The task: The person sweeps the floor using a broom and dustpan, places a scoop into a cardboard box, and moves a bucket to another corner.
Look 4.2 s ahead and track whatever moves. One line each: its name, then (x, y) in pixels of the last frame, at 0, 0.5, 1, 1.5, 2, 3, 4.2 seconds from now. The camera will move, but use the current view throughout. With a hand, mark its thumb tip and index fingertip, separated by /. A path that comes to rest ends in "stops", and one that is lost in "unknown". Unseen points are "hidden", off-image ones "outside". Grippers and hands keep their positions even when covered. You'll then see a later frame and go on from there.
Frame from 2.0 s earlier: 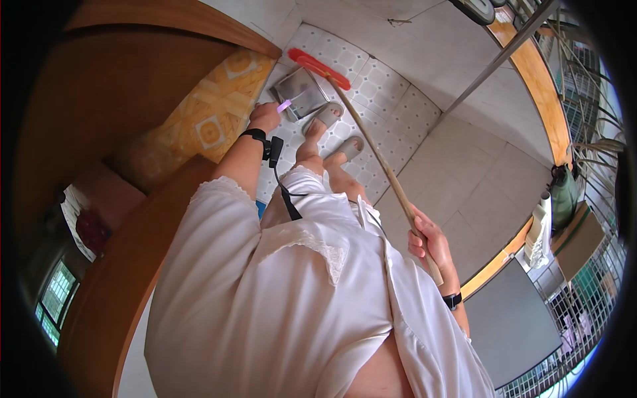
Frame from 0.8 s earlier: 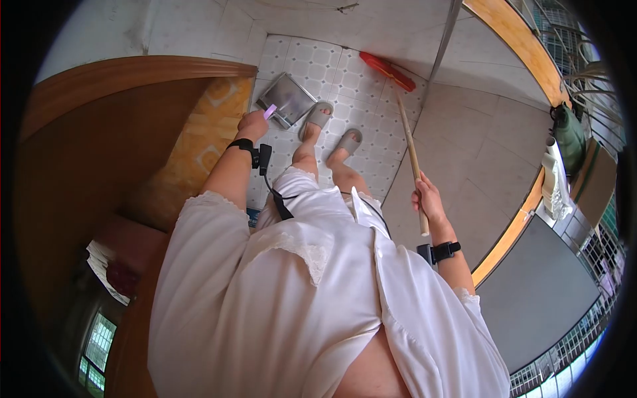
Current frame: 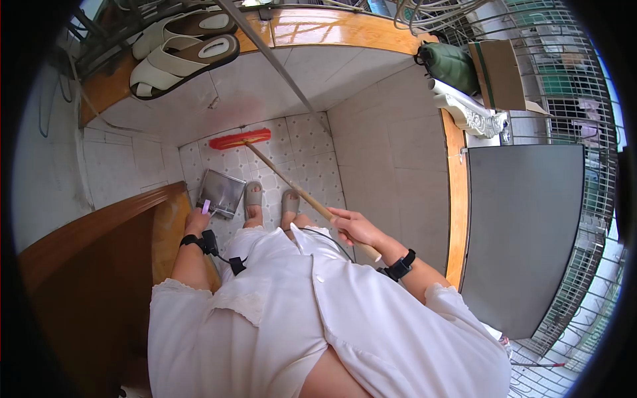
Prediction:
red broom with wooden handle: (242, 139) (285, 135) (281, 157) (204, 237) (164, 225) (177, 230) (175, 242)
metal dustpan with purple grip: (220, 194) (219, 193) (216, 230) (223, 260) (219, 266) (227, 268) (231, 278)
left hand: (208, 214)/(203, 213) (202, 231)/(199, 232) (210, 270)/(209, 271) (214, 291)/(216, 291) (225, 304)/(226, 304) (235, 308)/(235, 308) (243, 316)/(243, 316)
right hand: (334, 221)/(328, 211) (333, 194)/(329, 186) (325, 203)/(326, 201) (282, 229)/(282, 226) (215, 254)/(216, 249) (240, 249)/(236, 232) (232, 250)/(232, 243)

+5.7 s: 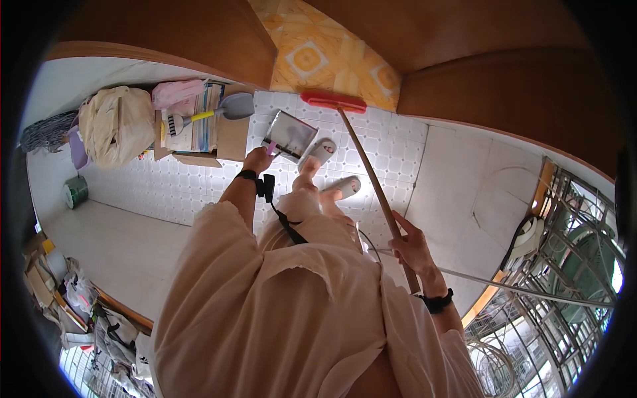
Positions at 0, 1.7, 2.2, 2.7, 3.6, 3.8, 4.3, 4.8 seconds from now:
red broom with wooden handle: (335, 102) hidden hidden (411, 170) (275, 121) (277, 114) (237, 150) (282, 144)
metal dustpan with purple grip: (290, 136) (292, 145) (292, 145) (292, 145) (281, 144) (278, 144) (267, 157) (246, 189)

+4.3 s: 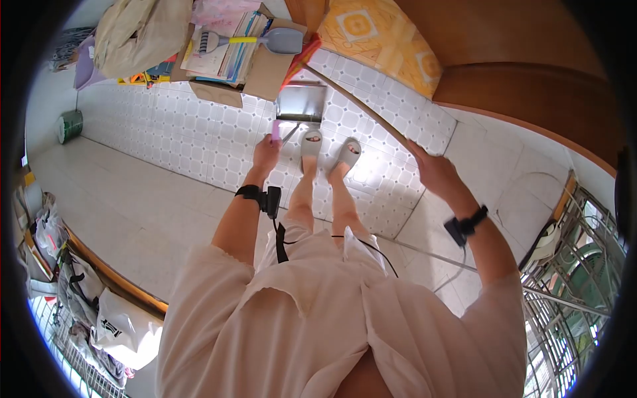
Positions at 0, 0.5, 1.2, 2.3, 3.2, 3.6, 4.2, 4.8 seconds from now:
red broom with wooden handle: (301, 63) (341, 80) (338, 103) (307, 115) (274, 151) (406, 130) (311, 146) (459, 158)
metal dustpan with purple grip: (301, 103) (267, 135) (300, 130) (292, 136) (291, 140) (298, 131) (301, 129) (336, 124)
left hand: (279, 139)/(277, 143) (260, 156)/(260, 159) (280, 158)/(277, 156) (271, 177)/(269, 173) (272, 176)/(271, 172) (281, 174)/(280, 167) (286, 165)/(287, 160) (344, 159)/(340, 152)
right hand: (421, 161)/(412, 143) (433, 197)/(431, 182) (399, 220)/(398, 209) (407, 251)/(405, 237) (401, 275)/(396, 263) (429, 244)/(426, 236) (395, 281)/(387, 270) (451, 238)/(447, 230)

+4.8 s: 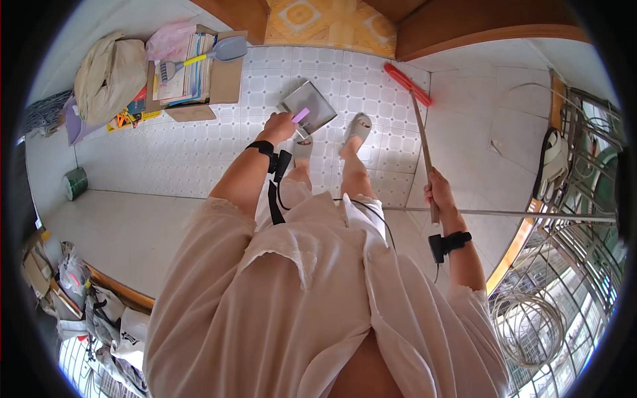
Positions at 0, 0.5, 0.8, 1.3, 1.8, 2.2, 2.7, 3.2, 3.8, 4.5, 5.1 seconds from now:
red broom with wooden handle: (409, 86) (376, 82) (438, 75) (470, 85) (472, 73) (413, 92) stops
metal dustpan with purple grip: (308, 108) (321, 109) (335, 91) (362, 77) (385, 88) (380, 91) (380, 91) (380, 91) hidden hidden hidden
gray scoop with yellow handle: (201, 58) (201, 58) (201, 58) (201, 58) (201, 58) (201, 58) (201, 58) (201, 58) (201, 58) (192, 61) (111, 164)
left hand: (296, 125)/(292, 121) (345, 106)/(339, 101) (368, 97)/(364, 92) (396, 77)/(395, 72) (423, 82)/(425, 75) (333, 121)/(330, 114) (245, 190)/(241, 185) (188, 215)/(186, 210) (152, 192)/(153, 188) (144, 188)/(144, 184) (126, 214)/(125, 211)
right hand: (432, 172)/(427, 167) (469, 192)/(457, 187) (495, 189)/(484, 182) (536, 140)/(528, 128) (550, 120)/(541, 106) (561, 129)/(556, 117) (371, 11)/(360, 8) (164, 114)/(167, 117) (160, 82)/(162, 87) (166, 90)/(165, 95) (107, 186)/(109, 189)

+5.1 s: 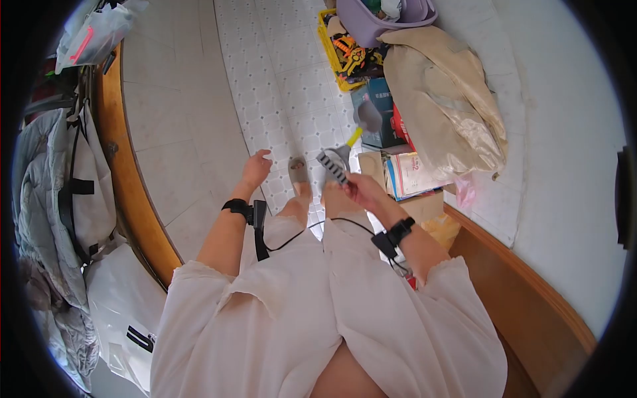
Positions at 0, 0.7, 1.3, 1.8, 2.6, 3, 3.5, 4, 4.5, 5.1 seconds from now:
gray scoop with yellow handle: (354, 137) (357, 66) (360, 59) (362, 53) (350, 49) stops
left hand: (270, 162)/(269, 153) (282, 105)/(281, 101) (293, 116)/(277, 117) (286, 112)/(269, 108) (282, 105)/(267, 104) (266, 92)/(261, 92) (241, 63)/(239, 62) (233, 49)/(232, 51) (241, 30)/(239, 34) outside
right hand: (347, 172)/(342, 177) (357, 76)/(355, 80) (366, 58)/(372, 69) (372, 49)/(374, 58) (371, 50)/(370, 50) (339, 49)/(338, 52) (389, 58)/(390, 65) (403, 54)/(397, 57) (401, 32)/(393, 34) outside/(373, 5)

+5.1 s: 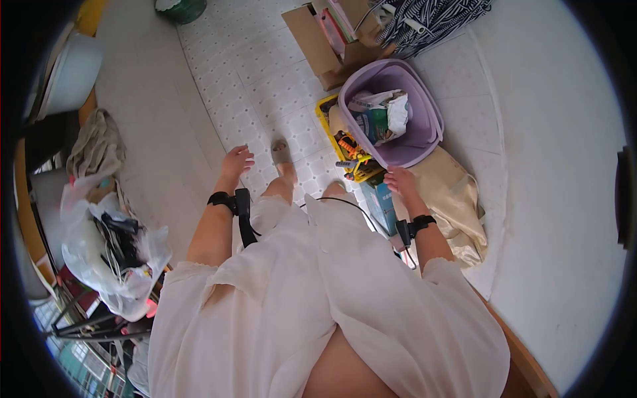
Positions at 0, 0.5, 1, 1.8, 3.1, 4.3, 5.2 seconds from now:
purple plastic bucket: (390, 114) (390, 114) (390, 116) (363, 98) outside outside outside
left hand: (247, 151)/(248, 148) (315, 104)/(316, 103) (350, 100)/(341, 101) (305, 74)/(299, 91) outside outside outside
right hand: (392, 168)/(387, 169) (454, 139)/(449, 141) (447, 122)/(436, 127) (441, 91)/(433, 107) outside outside outside

